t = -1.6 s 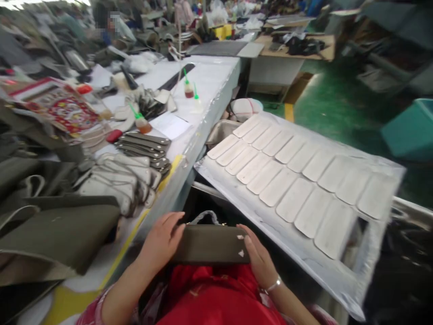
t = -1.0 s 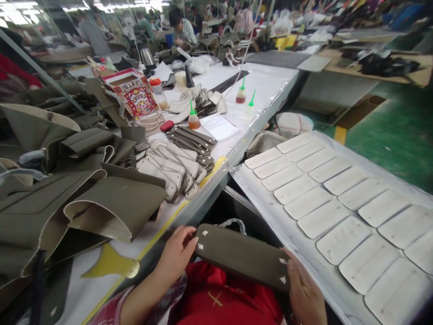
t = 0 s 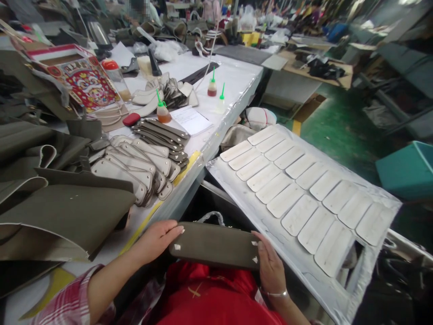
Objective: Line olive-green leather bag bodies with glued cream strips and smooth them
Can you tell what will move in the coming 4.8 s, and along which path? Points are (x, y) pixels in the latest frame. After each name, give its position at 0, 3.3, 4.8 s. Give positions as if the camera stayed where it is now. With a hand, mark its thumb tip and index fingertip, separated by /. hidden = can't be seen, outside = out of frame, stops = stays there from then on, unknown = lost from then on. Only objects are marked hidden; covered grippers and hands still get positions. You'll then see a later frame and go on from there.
olive-green bag body with studded base: (215, 246) (216, 246) (206, 245)
right hand: (260, 244)/(253, 234) (264, 241)/(254, 233) (181, 254)/(186, 222)

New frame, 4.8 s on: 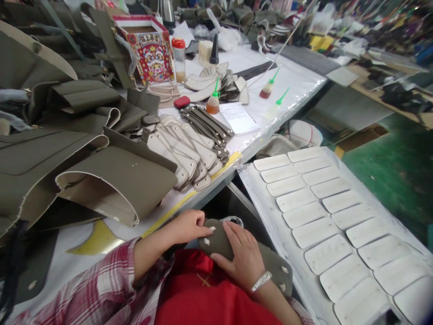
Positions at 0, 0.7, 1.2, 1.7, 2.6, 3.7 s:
olive-green bag body with studded base: (244, 257) (249, 254) (244, 254) (255, 263) (251, 265) (257, 266)
left hand: (212, 232)/(199, 229) (212, 230)/(203, 225) (213, 223)/(213, 221) (234, 249)/(239, 226) (279, 305)/(290, 266) (243, 280)/(252, 244)
right hand: (214, 255)/(224, 225) (205, 251)/(213, 219) (202, 248)/(212, 216) (280, 297)/(288, 270) (310, 295)/(295, 272) (246, 286)/(246, 255)

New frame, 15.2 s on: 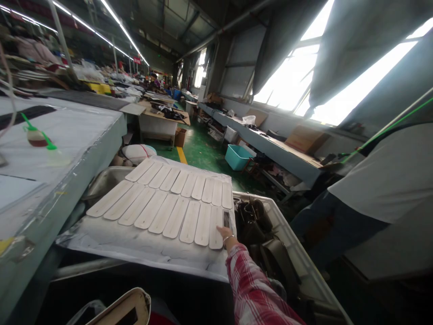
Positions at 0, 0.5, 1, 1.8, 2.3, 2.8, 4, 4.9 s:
cream strip with dark pocket: hidden (237, 216) (143, 271) outside outside outside outside outside

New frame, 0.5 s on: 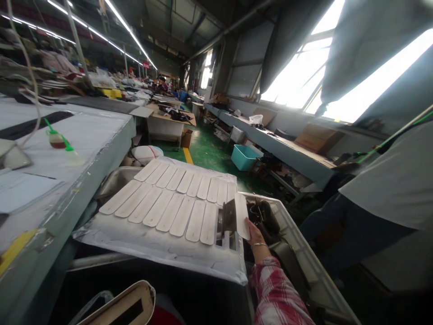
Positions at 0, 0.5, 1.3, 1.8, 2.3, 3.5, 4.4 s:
cream strip with dark pocket: (241, 217) (145, 262) outside outside outside outside outside
right hand: (242, 217)/(239, 219) (164, 256)/(158, 251) outside/(70, 258) outside/(63, 289) outside/(72, 304) outside (136, 309)/(122, 299)

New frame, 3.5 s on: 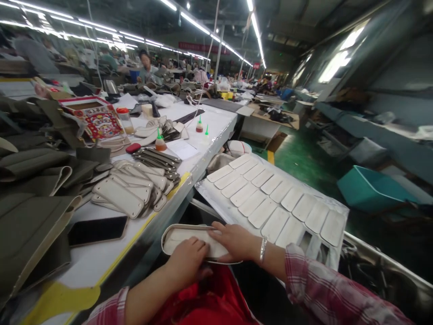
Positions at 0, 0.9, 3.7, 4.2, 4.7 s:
cream strip with dark pocket: (198, 244) (204, 244) (209, 243) (199, 244) (200, 244)
left hand: (206, 268)/(206, 249) (213, 263)/(229, 246) (170, 234)/(161, 244) (166, 236)/(162, 248) (164, 240)/(161, 246)
right hand: (220, 263)/(208, 232) (245, 250)/(234, 238) unknown

